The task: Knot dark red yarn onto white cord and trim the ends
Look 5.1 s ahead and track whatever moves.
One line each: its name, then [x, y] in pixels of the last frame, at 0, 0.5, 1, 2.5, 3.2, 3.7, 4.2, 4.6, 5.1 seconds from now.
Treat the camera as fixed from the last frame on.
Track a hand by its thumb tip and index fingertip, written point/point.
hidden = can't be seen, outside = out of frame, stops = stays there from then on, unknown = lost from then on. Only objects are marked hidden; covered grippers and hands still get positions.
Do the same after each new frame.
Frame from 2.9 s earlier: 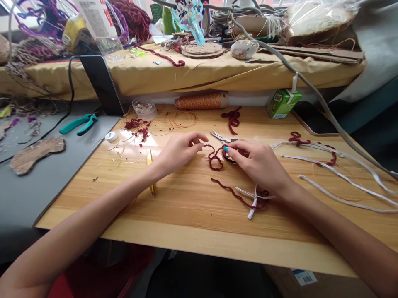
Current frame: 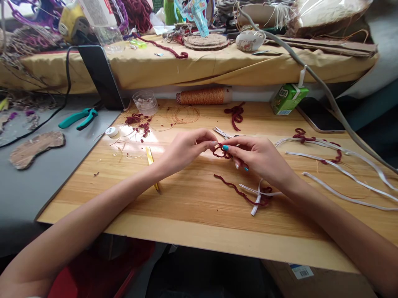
black-handled scissors: [226, 137] [226, 137] [226, 137] [226, 137] [226, 137] [226, 137] [226, 137] [226, 137] [233, 142]
short dark red yarn piece: [220, 151] [221, 155] [221, 154] [273, 131] stops
long dark red yarn piece: [236, 114] [236, 114] [236, 114] [241, 117] [244, 159] [229, 132] [226, 132] [223, 133] [185, 119]
left hand: [218, 143]/[219, 147] [218, 149]/[220, 151] [213, 149]/[216, 152] [241, 119]/[248, 124] [235, 182]/[247, 185] [234, 143]/[245, 116] [226, 133]/[234, 105] [223, 131]/[228, 96] [182, 100]/[178, 59]
right hand: [226, 148]/[218, 148] [225, 148]/[220, 153] [229, 147]/[224, 151] [271, 120]/[269, 100] [249, 139]/[246, 148] [235, 140]/[227, 147] [236, 146]/[222, 144] [242, 139]/[234, 140] [236, 149]/[237, 138]

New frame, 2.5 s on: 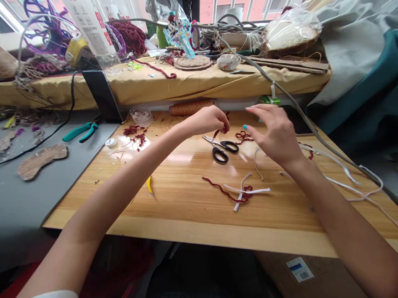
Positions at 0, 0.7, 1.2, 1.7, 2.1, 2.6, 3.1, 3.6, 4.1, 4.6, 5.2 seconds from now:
black-handled scissors: [221, 148] [221, 148] [221, 148] [221, 148] [221, 148] [219, 147] [240, 144] [233, 163] [234, 167] stops
long dark red yarn piece: [223, 126] [218, 162] [208, 140] [207, 140] [205, 141] [174, 130] [182, 139] [193, 147] [196, 151] [197, 152] [198, 156]
left hand: [223, 127]/[230, 132] [213, 181]/[225, 183] [213, 149]/[222, 126] [207, 140]/[213, 117] [204, 139]/[206, 111] [170, 116]/[165, 84] [185, 136]/[189, 111] [193, 157]/[207, 133] [196, 164]/[212, 140] [197, 166]/[213, 141] [197, 169]/[214, 145]
right hand: [246, 128]/[244, 111] [223, 145]/[225, 152] [215, 146]/[210, 152] [218, 151]/[207, 149] [223, 145]/[217, 146] [222, 153]/[223, 143] [244, 150]/[237, 140] [229, 170]/[215, 158] [228, 173]/[215, 162] [226, 174]/[213, 165] [228, 174]/[216, 168]

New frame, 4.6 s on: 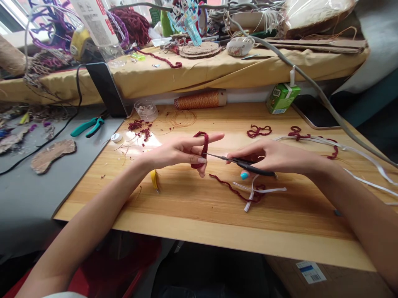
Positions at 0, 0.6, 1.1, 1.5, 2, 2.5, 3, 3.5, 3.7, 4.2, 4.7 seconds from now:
black-handled scissors: [244, 164] [245, 166] [249, 162] [246, 139] [244, 138] stops
long dark red yarn piece: [205, 147] [206, 152] [198, 167] [202, 158] [198, 149] [221, 152] [215, 146] [210, 141] [210, 143] [212, 145] [218, 147]
left hand: [204, 163]/[222, 135] [204, 166]/[223, 139] [202, 167]/[221, 131] [204, 145]/[208, 147] [203, 134]/[201, 131] [220, 161]/[224, 154] [218, 152]/[227, 152] [214, 144]/[221, 138] [213, 145]/[220, 139] [213, 151]/[227, 134] [219, 159]/[233, 141]
right hand: [237, 172]/[221, 161] [240, 172]/[225, 165] [244, 171]/[227, 160] [238, 146]/[229, 133] [241, 141]/[236, 130] [229, 146]/[222, 148] [219, 151]/[214, 155] [215, 154]/[213, 164] [214, 157]/[212, 166] [223, 145]/[215, 142] [218, 150]/[210, 147]

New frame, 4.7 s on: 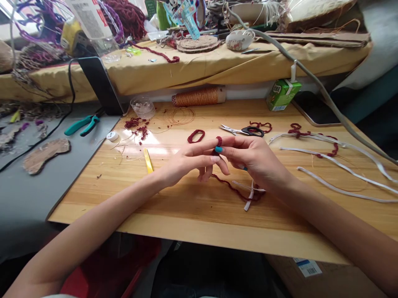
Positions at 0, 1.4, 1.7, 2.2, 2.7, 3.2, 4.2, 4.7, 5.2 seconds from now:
black-handled scissors: [245, 132] [247, 142] [229, 179] [231, 166] [238, 139] [251, 118] [248, 162] hidden hidden
long dark red yarn piece: [218, 145] [211, 142] [209, 139] [199, 141] [197, 152] [198, 147] [207, 146] [210, 148] [206, 143]
short white cord scraps: [251, 193] [251, 193] [251, 193] [251, 193] [252, 168] [253, 146] [242, 169] stops
left hand: [219, 158]/[233, 139] [215, 151]/[224, 130] [213, 147]/[222, 126] [208, 142]/[216, 115] [206, 135]/[216, 127] [207, 144]/[217, 127] [210, 159]/[228, 130] [213, 165]/[233, 135] [213, 162]/[227, 127]
right hand: [217, 148]/[209, 146] [253, 138]/[256, 142] [244, 146]/[253, 142] [238, 168]/[233, 163] [241, 146]/[233, 135] [250, 129]/[251, 105] [242, 168]/[229, 158] unknown

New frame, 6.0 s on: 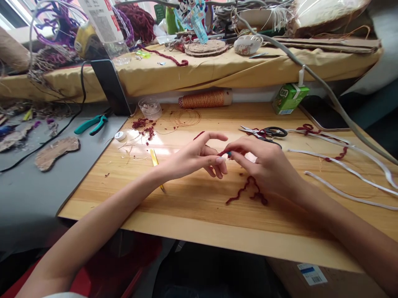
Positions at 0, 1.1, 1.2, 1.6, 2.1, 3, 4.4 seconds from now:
long dark red yarn piece: [223, 152] [228, 150] [225, 153] [224, 168] [226, 155] [218, 149] [214, 152]
left hand: [224, 159]/[231, 141] [225, 157]/[230, 132] [226, 158]/[232, 136] [227, 179]/[230, 185] [234, 170]/[247, 167] [223, 150]/[234, 138] [212, 128]/[228, 109]
right hand: [231, 152]/[222, 153] [232, 154]/[220, 141] [232, 154]/[219, 152] [236, 166]/[220, 163] [234, 150]/[222, 150] [224, 159]/[222, 172] [225, 153]/[227, 167]

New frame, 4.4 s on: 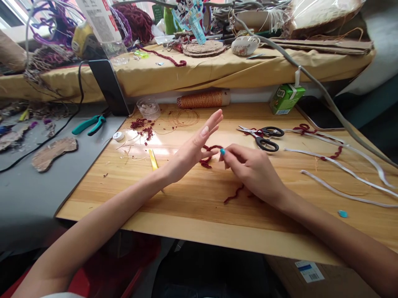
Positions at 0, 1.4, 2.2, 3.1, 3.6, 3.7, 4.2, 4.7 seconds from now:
long dark red yarn piece: [212, 151] [210, 167] [210, 160] [207, 161] [208, 159] [208, 158] [207, 162] [221, 146]
left hand: [210, 127]/[226, 109] [217, 142]/[243, 132] [209, 133]/[240, 126] [203, 126]/[234, 125] [203, 128]/[232, 125] [205, 135]/[232, 124] [212, 139]/[225, 120] [210, 126]/[213, 158]
right hand: [223, 153]/[225, 166] [207, 161]/[209, 165] [212, 162]/[209, 173] [211, 160]/[209, 171] [209, 166]/[205, 174] [210, 164]/[206, 166] [211, 158]/[204, 161] [227, 144]/[223, 130]

